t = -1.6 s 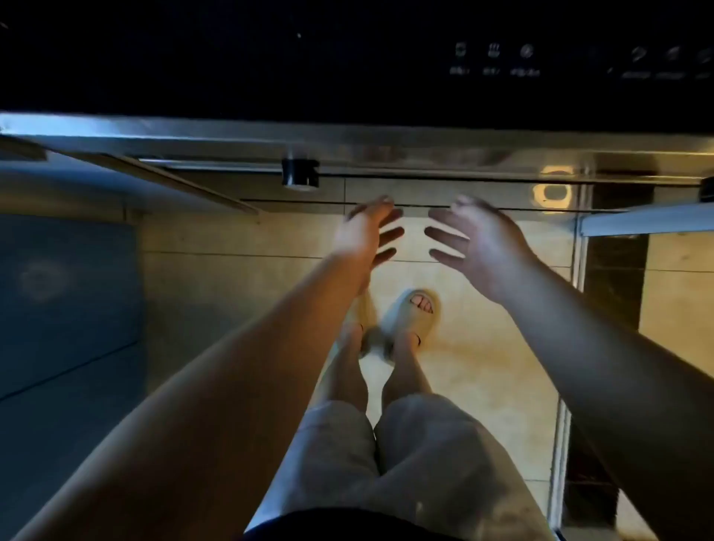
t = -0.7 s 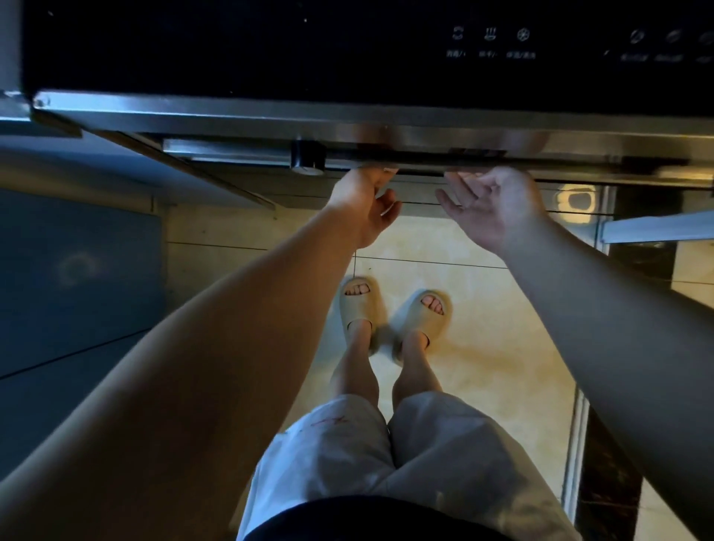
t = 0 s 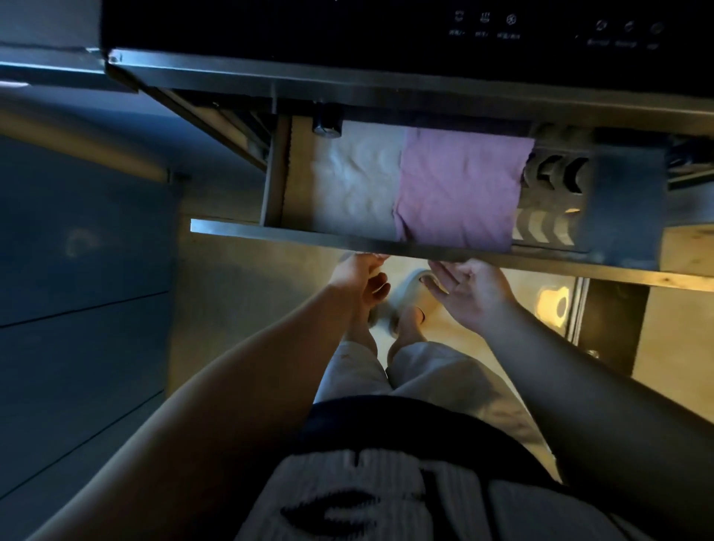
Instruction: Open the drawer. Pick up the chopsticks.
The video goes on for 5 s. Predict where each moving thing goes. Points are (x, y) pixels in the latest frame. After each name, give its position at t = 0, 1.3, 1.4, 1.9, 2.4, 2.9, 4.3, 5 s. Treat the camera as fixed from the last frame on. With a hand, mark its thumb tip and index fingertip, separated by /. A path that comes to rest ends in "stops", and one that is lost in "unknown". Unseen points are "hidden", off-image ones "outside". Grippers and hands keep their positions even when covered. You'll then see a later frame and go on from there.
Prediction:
metal drawer lined with cloths: (457, 201) (446, 213) stops
left hand: (382, 267)/(386, 261) (382, 303)/(360, 272) (365, 316)/(335, 278) (192, 468)/(133, 432) outside outside outside outside
right hand: (451, 271)/(441, 252) (421, 279)/(409, 254) (403, 290)/(384, 244) (228, 460)/(149, 386) outside outside outside outside

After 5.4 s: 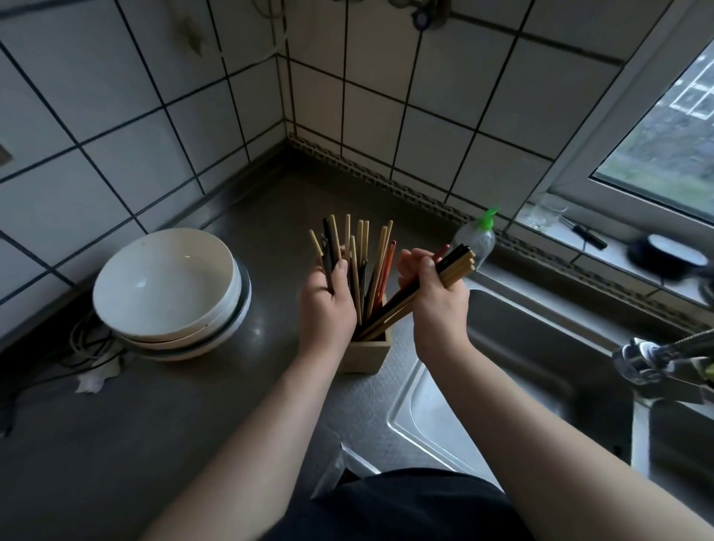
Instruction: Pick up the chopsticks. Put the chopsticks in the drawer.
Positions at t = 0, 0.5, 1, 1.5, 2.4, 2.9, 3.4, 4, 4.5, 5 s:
small bunch of black and wooden chopsticks: (334, 264) (329, 235) (424, 146) outside hidden hidden hidden hidden hidden outside
bunch of wooden, black and red chopsticks: (418, 290) (474, 267) (661, 251) outside hidden hidden hidden hidden hidden outside
left hand: (340, 262)/(348, 274) (331, 221)/(343, 215) (420, 141)/(445, 118) (710, 312)/outside unknown
right hand: (425, 259)/(411, 253) (506, 220)/(485, 212) outside/(695, 172) outside unknown

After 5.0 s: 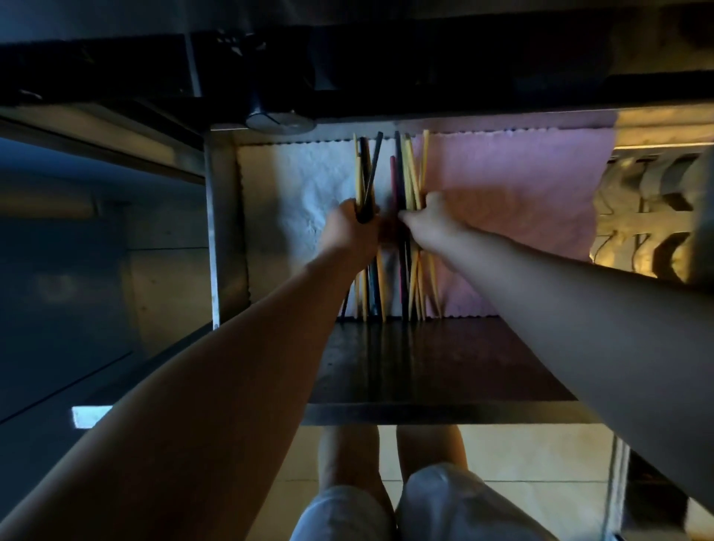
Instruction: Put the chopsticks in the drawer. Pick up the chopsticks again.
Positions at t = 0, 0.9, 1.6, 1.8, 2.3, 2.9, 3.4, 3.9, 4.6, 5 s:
small bunch of black and wooden chopsticks: (366, 223) (351, 267) stops
bunch of wooden, black and red chopsticks: (414, 223) (386, 268) stops
left hand: (382, 212)/(380, 215) (355, 323)/(311, 271) unknown
right hand: (399, 209)/(412, 202) (465, 276)/(492, 232) unknown

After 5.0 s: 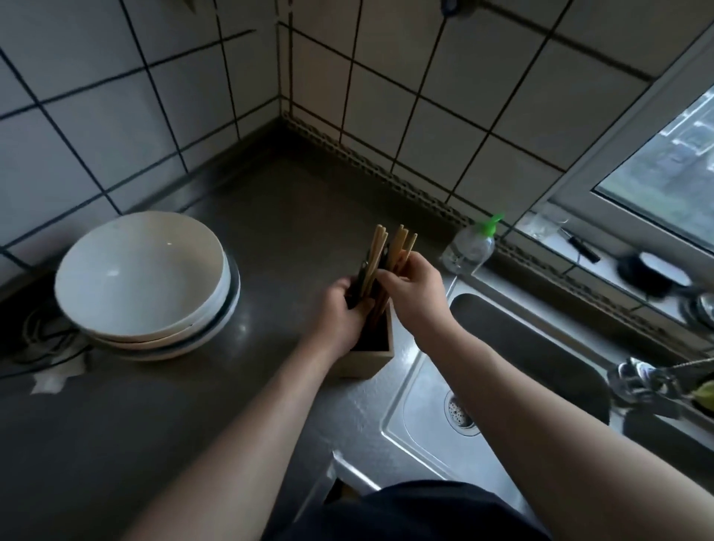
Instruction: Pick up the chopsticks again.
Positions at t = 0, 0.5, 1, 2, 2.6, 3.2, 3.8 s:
bunch of wooden and dark chopsticks: (369, 271) (366, 273) (359, 268) (513, 224) outside hidden hidden
bunch of wooden and red chopsticks: (395, 268) (409, 285) (420, 298) outside outside hidden hidden
left hand: (372, 298)/(372, 289) (376, 293)/(379, 284) (371, 281)/(377, 287) (524, 238)/(544, 233) outside unknown
right hand: (379, 271)/(382, 264) (391, 281)/(383, 279) (414, 271)/(393, 280) outside unknown

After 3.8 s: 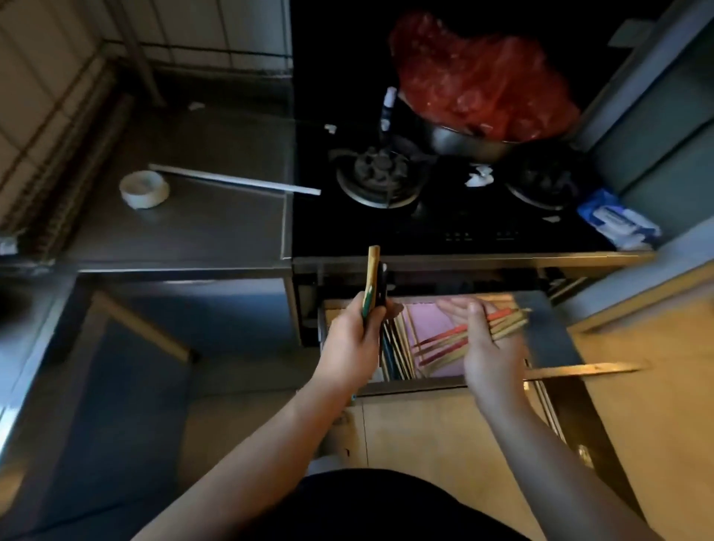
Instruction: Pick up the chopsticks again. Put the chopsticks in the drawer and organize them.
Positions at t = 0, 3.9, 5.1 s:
bunch of wooden and dark chopsticks: (374, 296) (375, 345) (380, 338)
bunch of wooden and red chopsticks: (471, 337) (424, 334) (418, 339)
left hand: (380, 310)/(392, 307) (385, 354)/(383, 354) (395, 348)/(391, 347)
right hand: (473, 305)/(450, 299) (416, 337)/(420, 338) (408, 338)/(413, 341)

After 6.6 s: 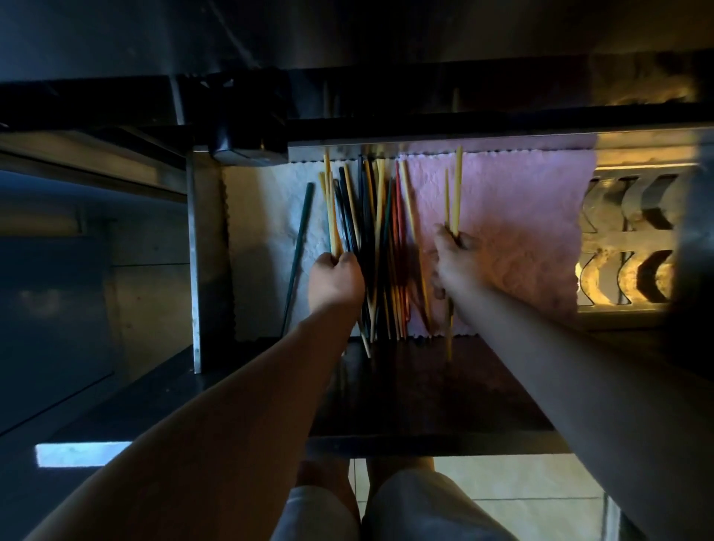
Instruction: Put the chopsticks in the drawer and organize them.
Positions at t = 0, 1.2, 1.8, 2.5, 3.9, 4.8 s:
bunch of wooden and dark chopsticks: (335, 240) (335, 241) (340, 241) (348, 237) (330, 248) (389, 233)
bunch of wooden and red chopsticks: (453, 245) (441, 240) (438, 244) (434, 245) (401, 243) (471, 250)
left hand: (344, 258)/(351, 269) (357, 250)/(353, 254) (363, 252)/(363, 254) (365, 249)/(361, 259) (344, 252)/(352, 265) (408, 250)/(395, 252)
right hand: (432, 224)/(431, 245) (422, 238)/(426, 251) (418, 242)/(421, 258) (412, 232)/(409, 245) (388, 242)/(388, 256) (445, 226)/(447, 256)

